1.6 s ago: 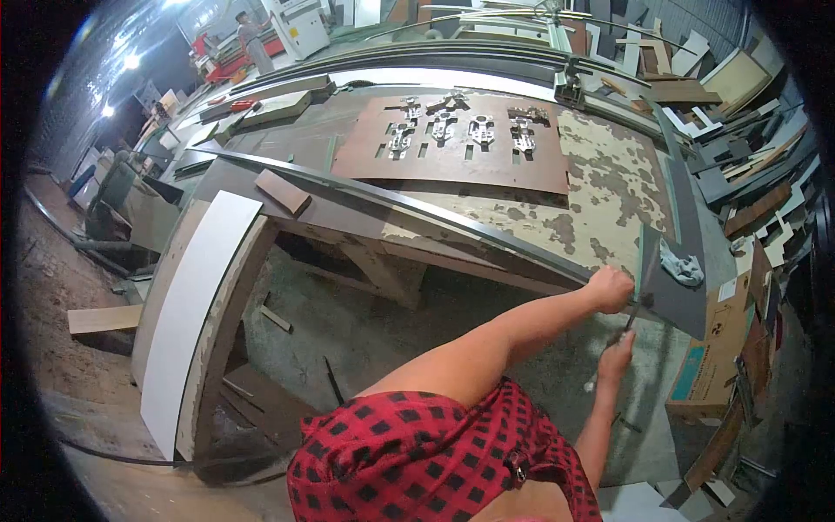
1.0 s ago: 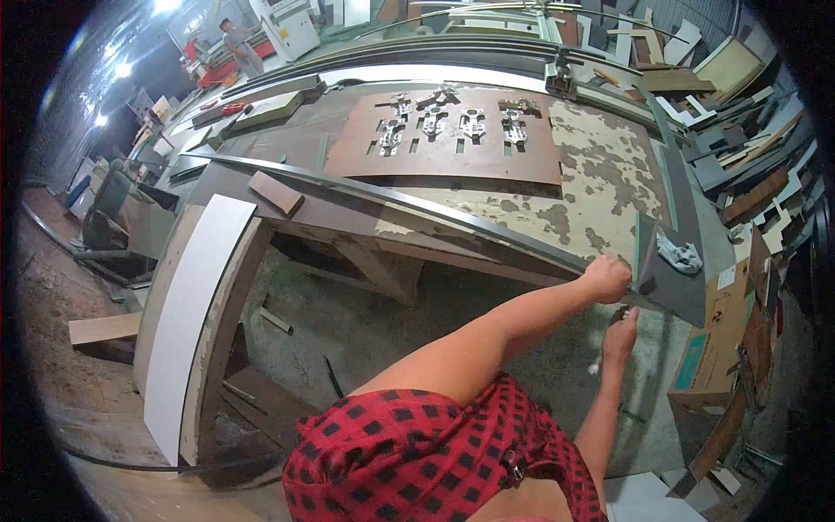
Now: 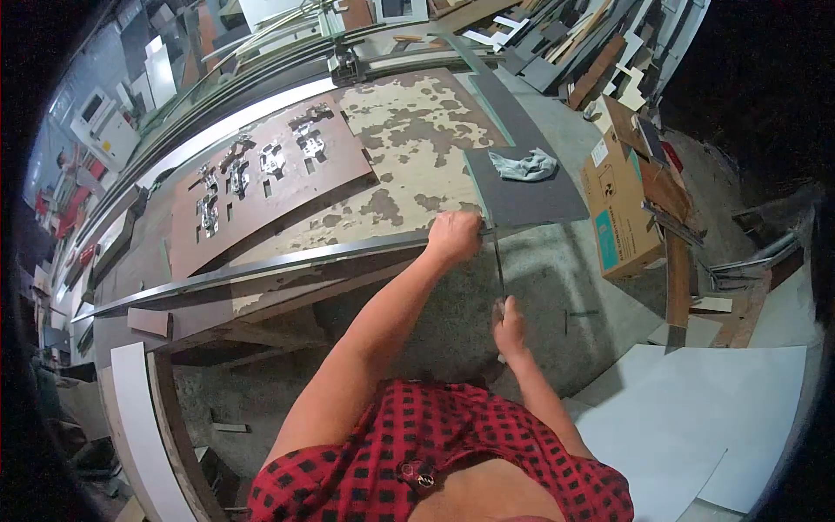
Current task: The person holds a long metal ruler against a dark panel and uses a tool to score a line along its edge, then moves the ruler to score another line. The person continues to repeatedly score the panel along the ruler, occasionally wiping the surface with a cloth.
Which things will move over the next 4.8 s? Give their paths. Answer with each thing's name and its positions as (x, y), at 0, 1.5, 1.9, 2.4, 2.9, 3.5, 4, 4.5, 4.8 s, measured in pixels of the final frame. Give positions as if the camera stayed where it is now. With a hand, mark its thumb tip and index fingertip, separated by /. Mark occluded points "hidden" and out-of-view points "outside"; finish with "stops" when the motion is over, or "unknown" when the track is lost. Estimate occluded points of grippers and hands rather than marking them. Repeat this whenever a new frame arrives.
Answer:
hand hacksaw: (500, 282) (497, 272) (492, 244) (491, 238) (490, 232) (497, 266) (496, 253) (494, 242) (499, 284)
right hand: (499, 307)/(505, 300) (494, 292)/(498, 293) (489, 265)/(491, 262) (491, 261)/(497, 256) (493, 255)/(495, 237) (494, 293)/(498, 287) (495, 277)/(501, 275) (495, 264)/(499, 255) (498, 309)/(503, 306)

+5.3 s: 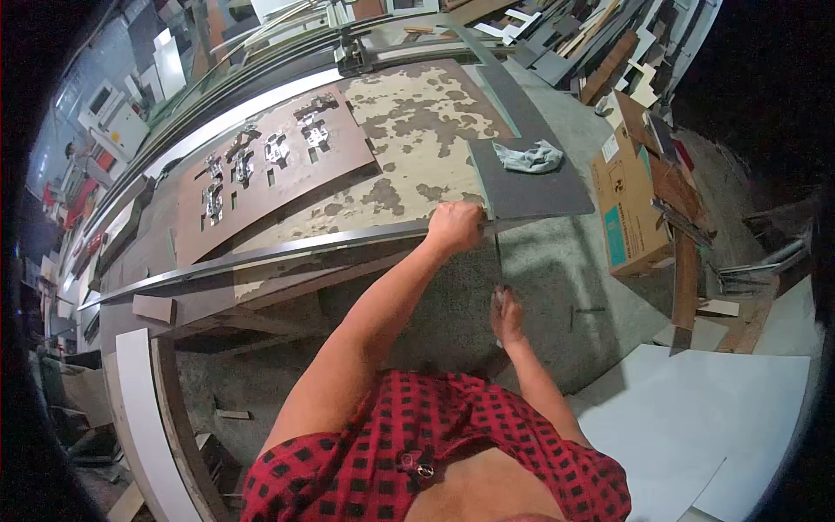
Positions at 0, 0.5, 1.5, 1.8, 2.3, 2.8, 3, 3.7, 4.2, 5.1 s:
hand hacksaw: (500, 271) (496, 260) (493, 232) (497, 260) (496, 273) (498, 280) (493, 232) (491, 233) (491, 231) (496, 254)
long metal strip: (282, 249) (284, 248) (284, 248) (285, 249) (286, 246) (283, 248) (284, 248) (311, 245) (299, 248) (282, 249)
right hand: (499, 288)/(500, 279) (510, 280)/(500, 276) (490, 257)/(495, 244) (491, 289)/(496, 276) (491, 298)/(495, 292) (493, 301)/(497, 294) (493, 252)/(497, 251) (488, 261)/(495, 252) (487, 253)/(494, 248) (490, 275)/(496, 277)

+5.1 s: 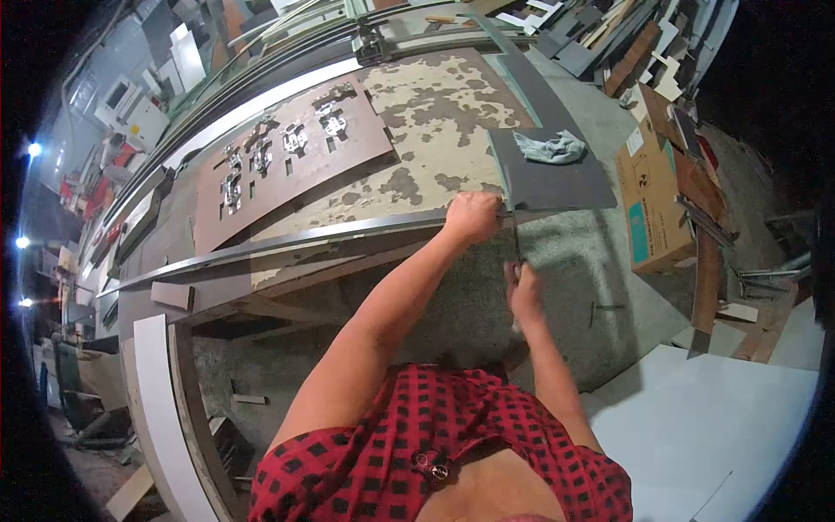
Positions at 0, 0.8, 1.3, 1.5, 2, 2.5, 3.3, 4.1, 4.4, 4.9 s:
hand hacksaw: (515, 247) (513, 223) (515, 224) (518, 245) (517, 235) (512, 223) (511, 217) (512, 218) (518, 264) (518, 253)
right hand: (509, 268)/(515, 270) (508, 240)/(517, 246) (511, 244)/(514, 247) (512, 262)/(516, 265) (510, 255)/(511, 262) (516, 242)/(513, 249) (518, 236)/(505, 241) (510, 236)/(517, 242) (507, 286)/(516, 278) (516, 269)/(514, 268)

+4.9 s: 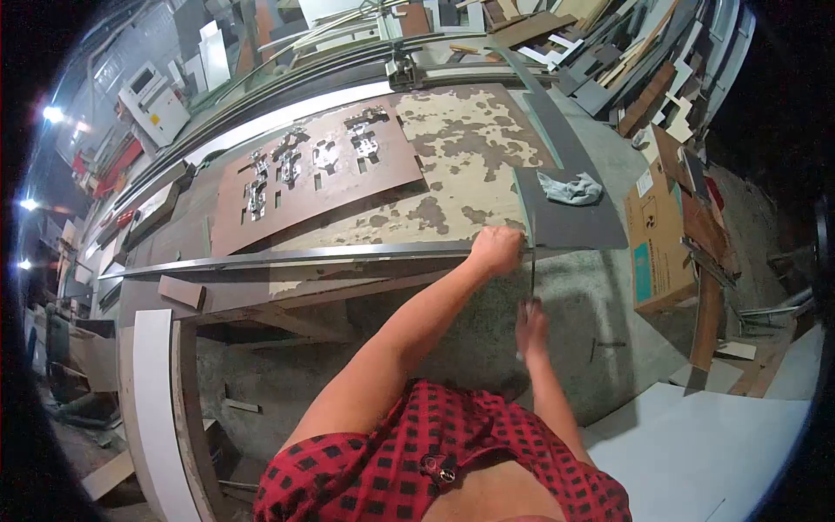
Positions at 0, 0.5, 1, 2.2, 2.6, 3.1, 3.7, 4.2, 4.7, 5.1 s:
hand hacksaw: (532, 287) (531, 273) (532, 256) (533, 259) (530, 310) (531, 314) (533, 286) (534, 271) stops
right hand: (529, 302)/(528, 301) (526, 290)/(527, 290) (531, 269)/(529, 271) (530, 275)/(529, 278) (521, 330)/(526, 332) (520, 334)/(524, 333) (528, 301)/(531, 310) (528, 285)/(533, 291) unknown

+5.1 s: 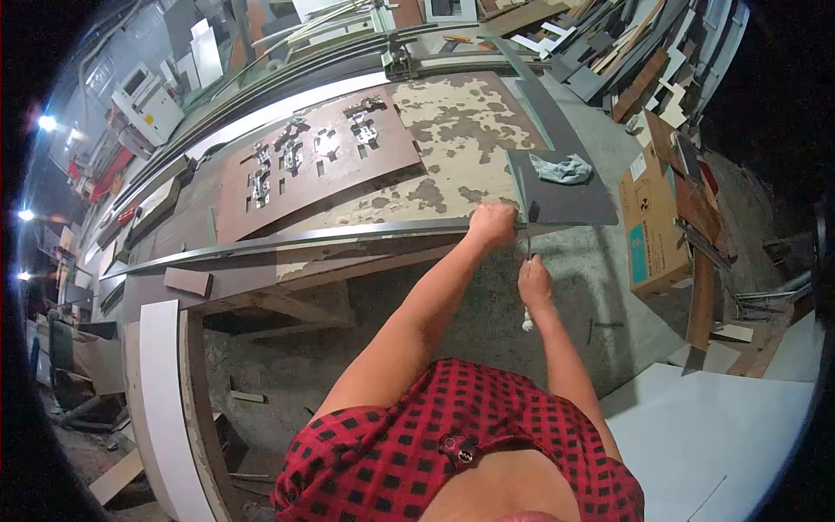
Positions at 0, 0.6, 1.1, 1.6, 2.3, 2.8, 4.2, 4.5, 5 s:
hand hacksaw: (528, 247) (529, 246) (529, 264) (531, 254) (527, 237) (526, 234) (530, 257) (523, 279) (532, 244)
right hand: (523, 261)/(528, 265) (524, 260)/(530, 265) (522, 282)/(529, 290) (525, 271)/(530, 277) (526, 249)/(529, 253) (525, 249)/(530, 252) (521, 273)/(527, 282) (515, 296)/(522, 306) (524, 255)/(530, 266)

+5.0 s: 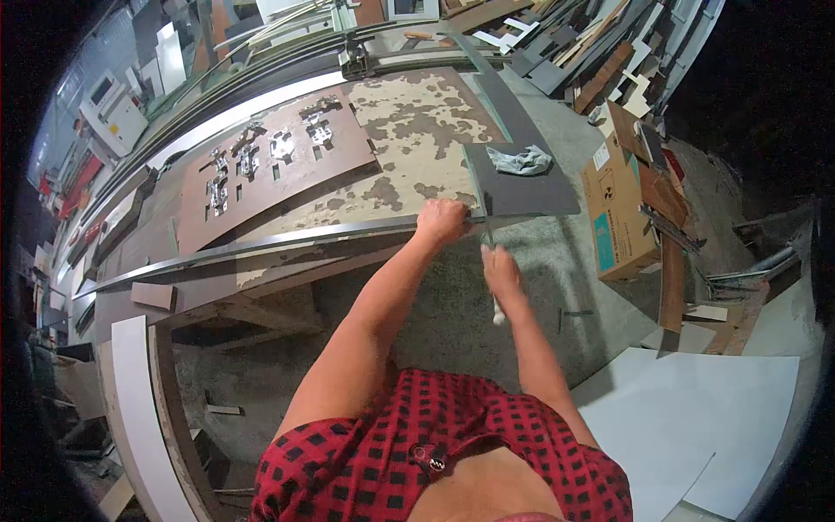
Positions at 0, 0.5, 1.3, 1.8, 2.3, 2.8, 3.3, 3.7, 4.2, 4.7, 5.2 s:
hand hacksaw: (491, 238) (492, 263) (487, 222) (487, 219) (487, 221) (489, 227) (489, 241) (491, 276) (491, 272) (493, 267) (490, 259)
right hand: (483, 249)/(490, 259) (486, 278)/(492, 289) (481, 235)/(487, 246) (480, 231)/(488, 242) (481, 232)/(487, 243) (482, 241)/(487, 252) (483, 258)/(487, 270) (485, 287)/(490, 297) (482, 282)/(488, 292) (489, 281)/(496, 291) (485, 270)/(490, 280)

